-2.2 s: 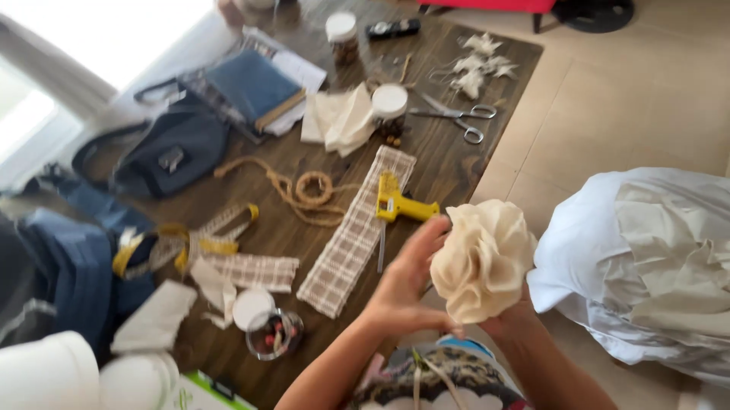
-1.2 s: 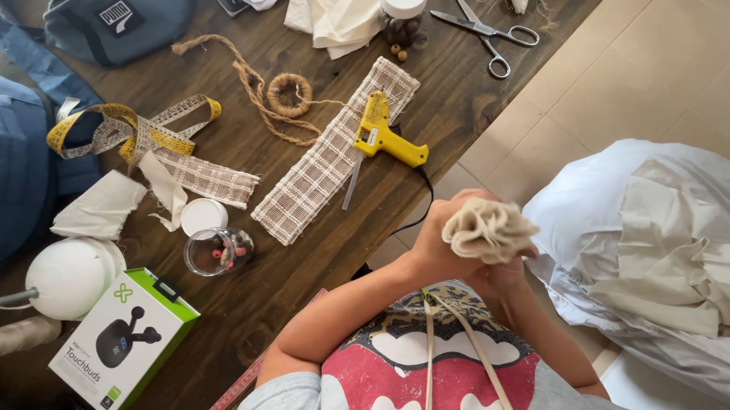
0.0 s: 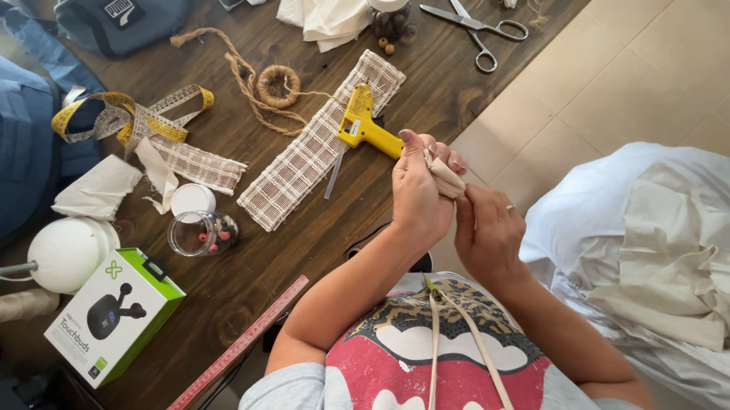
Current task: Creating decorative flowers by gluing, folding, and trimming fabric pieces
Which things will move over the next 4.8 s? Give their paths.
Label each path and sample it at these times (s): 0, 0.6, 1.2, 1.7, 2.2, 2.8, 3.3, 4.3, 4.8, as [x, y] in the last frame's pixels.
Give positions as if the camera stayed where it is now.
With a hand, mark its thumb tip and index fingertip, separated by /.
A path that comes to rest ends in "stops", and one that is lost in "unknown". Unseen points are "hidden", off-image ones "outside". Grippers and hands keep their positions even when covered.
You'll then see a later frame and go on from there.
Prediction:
cream fabric flower with twine stem: [445, 175] [448, 205] [466, 240] [431, 274] [446, 272] [453, 234] [428, 236] [290, 251] [255, 243]
yellow hot glue gun: [362, 123] [362, 123] [362, 123] [362, 123] [362, 123] [362, 123] [362, 123] [367, 117] [413, 204]
left hand: [399, 132]/[431, 155] [410, 138]/[440, 183] [423, 168]/[450, 234] [428, 241]/[456, 251] [464, 280]/[468, 266] [440, 226]/[437, 219] [417, 238]/[417, 233] [299, 255]/[284, 240] [272, 250]/[244, 239]
right hand: [461, 197]/[462, 187] [467, 219]/[472, 237] [494, 232]/[487, 237] [472, 258]/[472, 257] [475, 253]/[478, 251] [459, 224]/[468, 240] [443, 241]/[436, 223] [369, 162]/[381, 104] [398, 245]/[411, 246]

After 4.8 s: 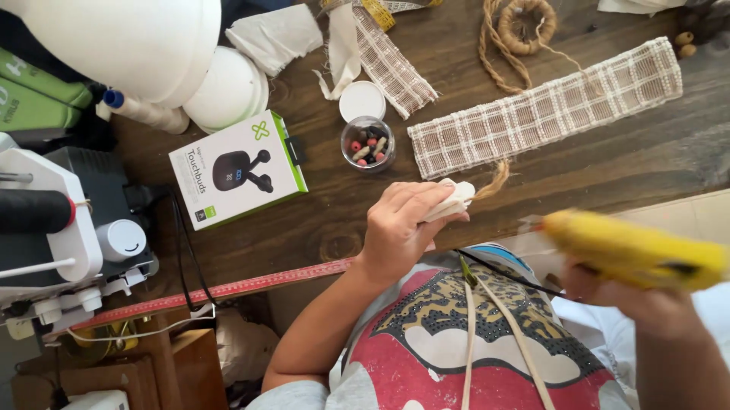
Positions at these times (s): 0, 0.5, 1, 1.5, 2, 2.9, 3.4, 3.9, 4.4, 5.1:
cream fabric flower with twine stem: [453, 199] [464, 202] [459, 209] [454, 215] [453, 221] [462, 228] [442, 227] [472, 263] [480, 279] [383, 229]
yellow hot glue gun: [633, 253] [567, 238] [569, 247] [560, 247] [574, 237] [611, 214] [632, 123] [627, 129] stops
left hand: [461, 215]/[449, 191] [476, 217]/[463, 190] [471, 223]/[457, 194] [471, 230]/[454, 200] [468, 231]/[456, 207] [464, 234]/[462, 218] [445, 227]/[440, 218] [475, 264]/[476, 246] [488, 281]/[490, 264] [382, 226]/[383, 214]
right hand: [575, 280]/[586, 288] [547, 266]/[538, 253] [544, 273]/[540, 266] [537, 271]/[535, 256] [556, 272]/[536, 271] [603, 243]/[565, 210] [608, 163]/[659, 127] [524, 259]/[516, 247] [531, 264]/[517, 255] [452, 158]/[457, 152]

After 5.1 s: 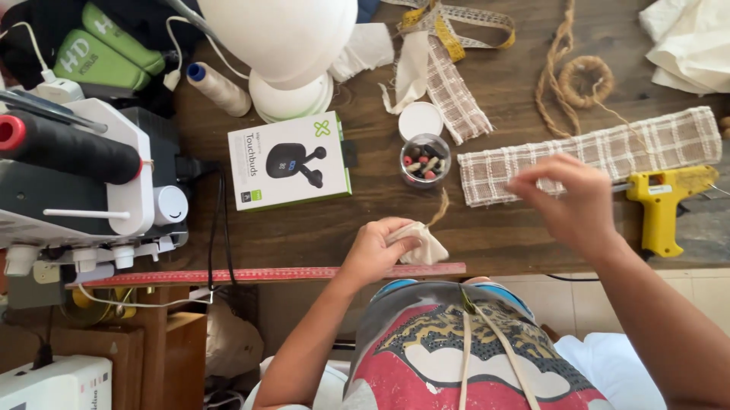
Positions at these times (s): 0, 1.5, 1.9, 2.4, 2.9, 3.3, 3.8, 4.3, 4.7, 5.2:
cream fabric flower with twine stem: [419, 244] [422, 220] stops
metal scissors: outside outside outside outside outside outside outside [727, 288] outside [722, 282]
long cream fabric scrap: [411, 68] [601, 265] [637, 311] [576, 261] [578, 220] [584, 215] [656, 168] [698, 182] [704, 186] [719, 186]
left hand: [419, 240]/[420, 229] [620, 256]/[617, 250] [676, 310]/[655, 311] [592, 242]/[597, 231] [590, 226]/[559, 189] [604, 245]/[602, 219] [690, 220]/[695, 161] outside outside outside
right hand: [507, 187]/[513, 183] [639, 261]/[625, 245] [670, 275]/[672, 278] outside outside outside outside/[667, 311] [688, 330]/[664, 300] [684, 339]/[667, 304] [668, 332]/[671, 311]

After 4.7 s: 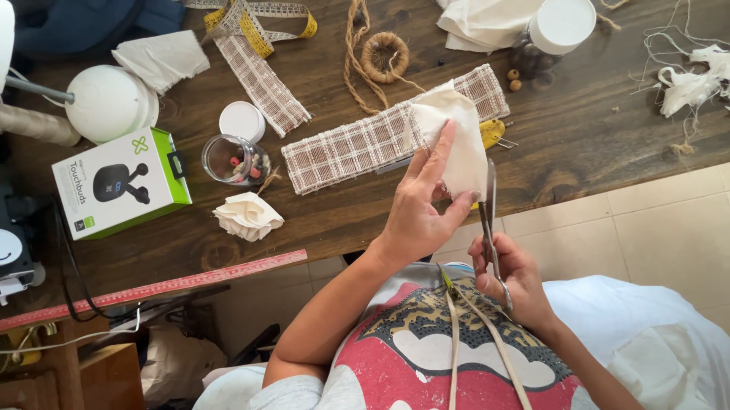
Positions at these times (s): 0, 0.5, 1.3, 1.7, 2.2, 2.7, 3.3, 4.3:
metal scissors: [489, 232] [493, 225] [503, 223] [512, 221] [511, 218] [530, 210] [547, 199] [557, 150]
long cream fabric scrap: [457, 141] [470, 137] [494, 150] [506, 157] [509, 157] [531, 172] [536, 187] [436, 124]
left hand: [474, 192]/[448, 125] [484, 195]/[463, 126] [501, 216]/[489, 141] [505, 232]/[501, 155] [504, 230]/[500, 152] [516, 248]/[525, 169] [511, 257]/[530, 186] [433, 190]/[431, 112]
right hand: [470, 283]/[470, 253] [470, 278]/[479, 258] [475, 275]/[484, 256] [488, 281]/[485, 250] [480, 269]/[489, 256] [492, 256]/[500, 245] [514, 251]/[514, 235] [524, 193]/[540, 172]

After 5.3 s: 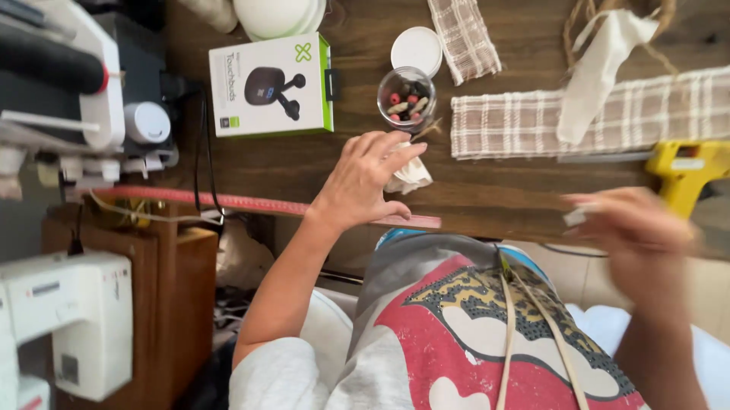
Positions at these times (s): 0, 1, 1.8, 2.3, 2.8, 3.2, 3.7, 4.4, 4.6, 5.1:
cream fabric flower with twine stem: [407, 170] [415, 203] [433, 216] [438, 211] [446, 215] [446, 217] [445, 226] [442, 240] [442, 239] [447, 235]
thin cream fabric strip: [577, 215] [445, 219] hidden hidden [484, 241] hidden hidden [471, 238] [471, 237] [474, 229]
left hand: [406, 222]/[422, 148] [412, 204]/[415, 186] [456, 239]/[469, 200] [434, 207]/[450, 192] [446, 213]/[459, 197] [442, 217]/[457, 198] [441, 217]/[466, 201] [434, 226]/[450, 215] [435, 230]/[453, 217] [445, 233]/[470, 187]
right hand: [575, 224]/[577, 211] [442, 224]/[444, 218] [453, 221]/[457, 218] [478, 214]/[475, 202] [463, 222]/[490, 216] [468, 220]/[490, 223] [469, 224]/[482, 233] [477, 259]/[502, 238] [474, 261]/[487, 243] [488, 238]/[492, 235]

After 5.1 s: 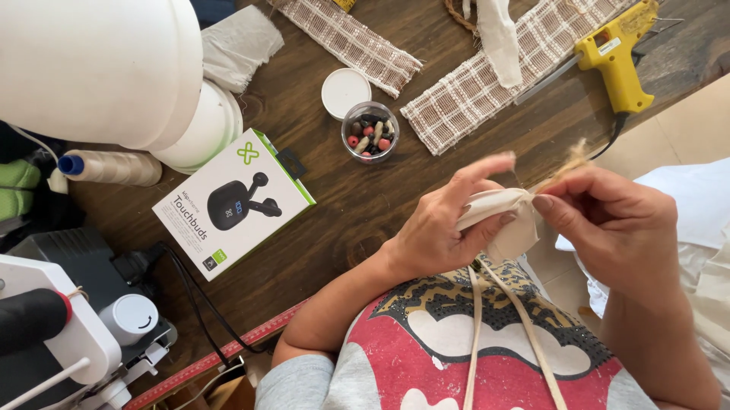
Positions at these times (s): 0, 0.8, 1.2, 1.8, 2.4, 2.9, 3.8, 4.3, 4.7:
cream fabric flower with twine stem: [503, 219] [505, 218] [506, 234] [508, 242] [515, 234] [505, 222] [520, 208] [544, 233] [564, 255]
thin cream fabric strip: [526, 199] [524, 197] [534, 206] [550, 222] [551, 224] [541, 228] hidden hidden hidden
left hand: [505, 218]/[505, 163] [503, 220]/[509, 184] [509, 228]/[526, 207] [538, 246]/[538, 223] [539, 243]/[535, 216] [544, 244]/[537, 227] [502, 300]/[475, 107] [540, 247]/[556, 208] [552, 254]/[567, 229]
right hand: [539, 201]/[542, 196] [537, 205]/[544, 212] [534, 208]/[548, 215] [549, 229]/[567, 220] [571, 244]/[561, 238] [551, 233]/[562, 231] [556, 224]/[574, 204] [575, 231]/[593, 208] [641, 240]/[602, 221]

